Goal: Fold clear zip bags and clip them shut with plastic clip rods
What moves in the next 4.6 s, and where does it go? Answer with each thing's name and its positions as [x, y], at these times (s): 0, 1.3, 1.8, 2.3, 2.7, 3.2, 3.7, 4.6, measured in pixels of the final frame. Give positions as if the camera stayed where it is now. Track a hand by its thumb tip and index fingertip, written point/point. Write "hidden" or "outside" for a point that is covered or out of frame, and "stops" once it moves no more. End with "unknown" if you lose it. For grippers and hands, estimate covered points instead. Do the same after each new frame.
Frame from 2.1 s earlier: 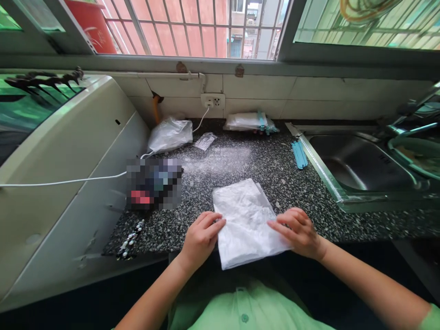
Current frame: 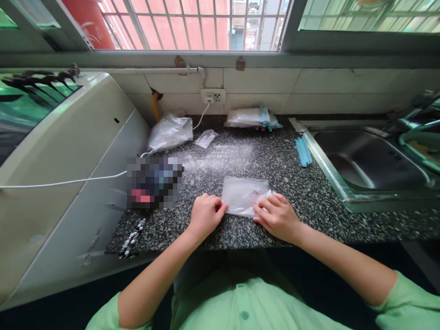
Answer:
clear zip bag: [246, 197] [247, 187] [251, 177] [237, 160] [238, 169] [234, 185] [237, 196] [238, 199]
left hand: [225, 204]/[220, 212] [227, 198]/[229, 194] [231, 188]/[234, 187] [245, 172]/[255, 170] [236, 166]/[232, 164] [233, 167]/[232, 170] [237, 172]/[237, 175] [239, 169]/[238, 172]
right hand: [256, 216]/[253, 208] [261, 198]/[262, 202] [267, 189]/[268, 195] [249, 168]/[248, 170] [255, 166]/[254, 171] [252, 172]/[251, 170] [251, 169]/[255, 173] [246, 173]/[257, 184]

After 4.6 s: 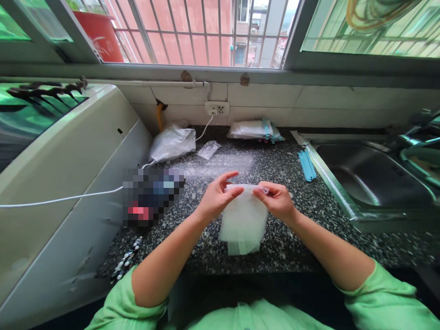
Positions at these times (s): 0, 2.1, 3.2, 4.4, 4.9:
clear zip bag: [243, 219] [231, 192] [246, 214] [248, 207] [245, 209]
left hand: [245, 187]/[242, 189] [231, 177]/[226, 181] [247, 194]/[245, 203] [238, 199]/[249, 198] [236, 196]/[246, 193]
right hand: [252, 191]/[263, 202] [251, 223]/[259, 199] [260, 193]/[255, 191] [283, 170]/[284, 169] [299, 171]/[302, 171]

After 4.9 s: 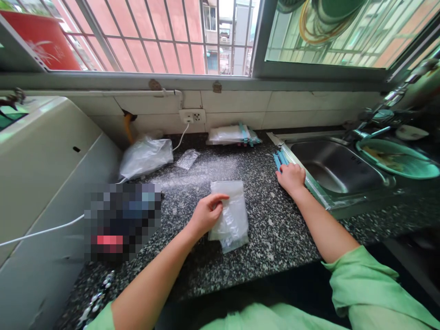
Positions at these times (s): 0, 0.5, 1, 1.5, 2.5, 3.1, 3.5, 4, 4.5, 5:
clear zip bag: [230, 216] [226, 217] [220, 219] [217, 218] [226, 224] stops
blue plastic clip rod: [278, 163] [263, 160] [225, 190] [229, 202] [227, 196] [230, 196] [230, 196] [229, 195] [230, 194] [234, 190]
left hand: [219, 205]/[229, 200] [218, 203]/[227, 201] [222, 199]/[224, 199] [220, 200]/[218, 202] [228, 201]/[227, 201] [215, 190]/[226, 202] [211, 188]/[226, 204] [210, 186]/[224, 203] stops
right hand: [277, 171]/[281, 170] [271, 170]/[272, 168] [240, 198]/[241, 198] [241, 205]/[242, 207] [245, 201]/[239, 199] [247, 200]/[240, 197] [246, 199]/[239, 196] [246, 198]/[239, 194] [247, 198]/[239, 194] [251, 193]/[245, 190]

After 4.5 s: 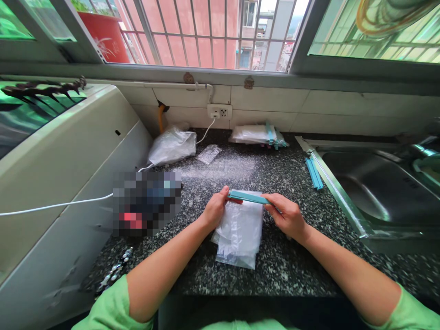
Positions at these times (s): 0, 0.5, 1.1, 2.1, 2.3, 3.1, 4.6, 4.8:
clear zip bag: [240, 230] [239, 228] [237, 224] [231, 218] [230, 217] [230, 219] [239, 216] [241, 219]
blue plastic clip rod: [249, 197] [254, 194] [255, 194] [278, 190] [278, 189] [276, 192] [278, 196] [278, 198]
left hand: [227, 185]/[240, 204] [229, 185]/[240, 202] [228, 182]/[237, 202] [217, 176]/[228, 192] [215, 175]/[226, 191] [218, 176]/[224, 193] [238, 194]/[221, 174] [241, 197]/[240, 191]
right hand: [266, 205]/[259, 199] [272, 201]/[266, 196] [276, 198]/[270, 194] [283, 193]/[279, 187] [283, 193]/[280, 186] [278, 196]/[278, 186] [272, 199]/[273, 192] [271, 199]/[270, 193]

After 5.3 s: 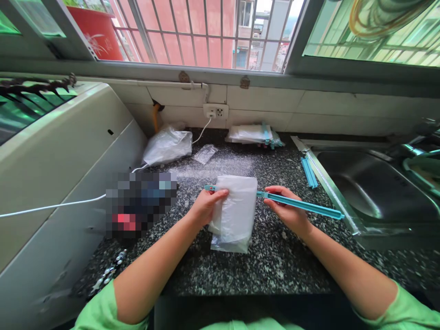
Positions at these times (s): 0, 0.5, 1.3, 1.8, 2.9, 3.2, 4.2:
clear zip bag: [234, 214] [235, 214] [237, 218] [238, 220] [238, 235] [238, 233] [244, 220]
blue plastic clip rod: [269, 196] [265, 196] [239, 194] [238, 198] [245, 207] [244, 207] [250, 199]
left hand: [232, 192]/[231, 192] [233, 194]/[232, 190] [237, 197]/[232, 198] [240, 203]/[235, 201] [244, 204]/[235, 207] [243, 201]/[233, 206] [245, 209]/[242, 209]
right hand: [264, 200]/[264, 190] [269, 199]/[267, 196] [261, 202]/[261, 197] [258, 201]/[258, 199] [254, 213]/[260, 219] [254, 213]/[263, 219] [259, 204]/[264, 209]

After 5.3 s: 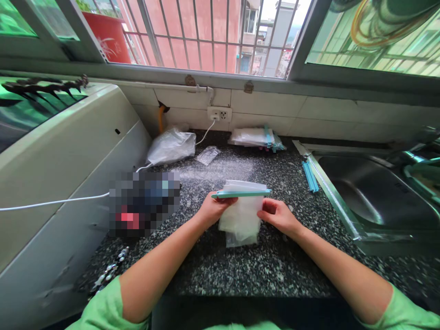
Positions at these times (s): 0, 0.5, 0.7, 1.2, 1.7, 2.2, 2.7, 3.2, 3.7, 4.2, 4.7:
clear zip bag: [242, 214] [238, 214] [235, 212] [245, 159] [251, 132] [247, 134] stops
blue plastic clip rod: [241, 193] [239, 191] [238, 191] [253, 148] [266, 132] [260, 136] stops
clear zip bag: [172, 146] [172, 146] [172, 146] [172, 146] [172, 146] [172, 146] [172, 146] [165, 147] [211, 139] [269, 196] [255, 221]
left hand: [242, 200]/[235, 203] [238, 197]/[234, 199] [238, 196]/[235, 196] [231, 156]/[230, 153] [244, 149]/[239, 134] [236, 152]/[232, 137] [203, 172]/[196, 162] [200, 174]/[193, 164] [200, 167]/[194, 163] [235, 191]/[230, 181] [230, 213]/[224, 220]
right hand: [255, 213]/[255, 211] [263, 197]/[262, 190] [258, 198]/[255, 193] [264, 160]/[264, 159] [265, 141]/[267, 147] [256, 145]/[259, 148] [211, 152]/[211, 153] [174, 140]/[176, 143] [244, 123]/[245, 131] [304, 190]/[309, 199] [273, 193]/[275, 199]

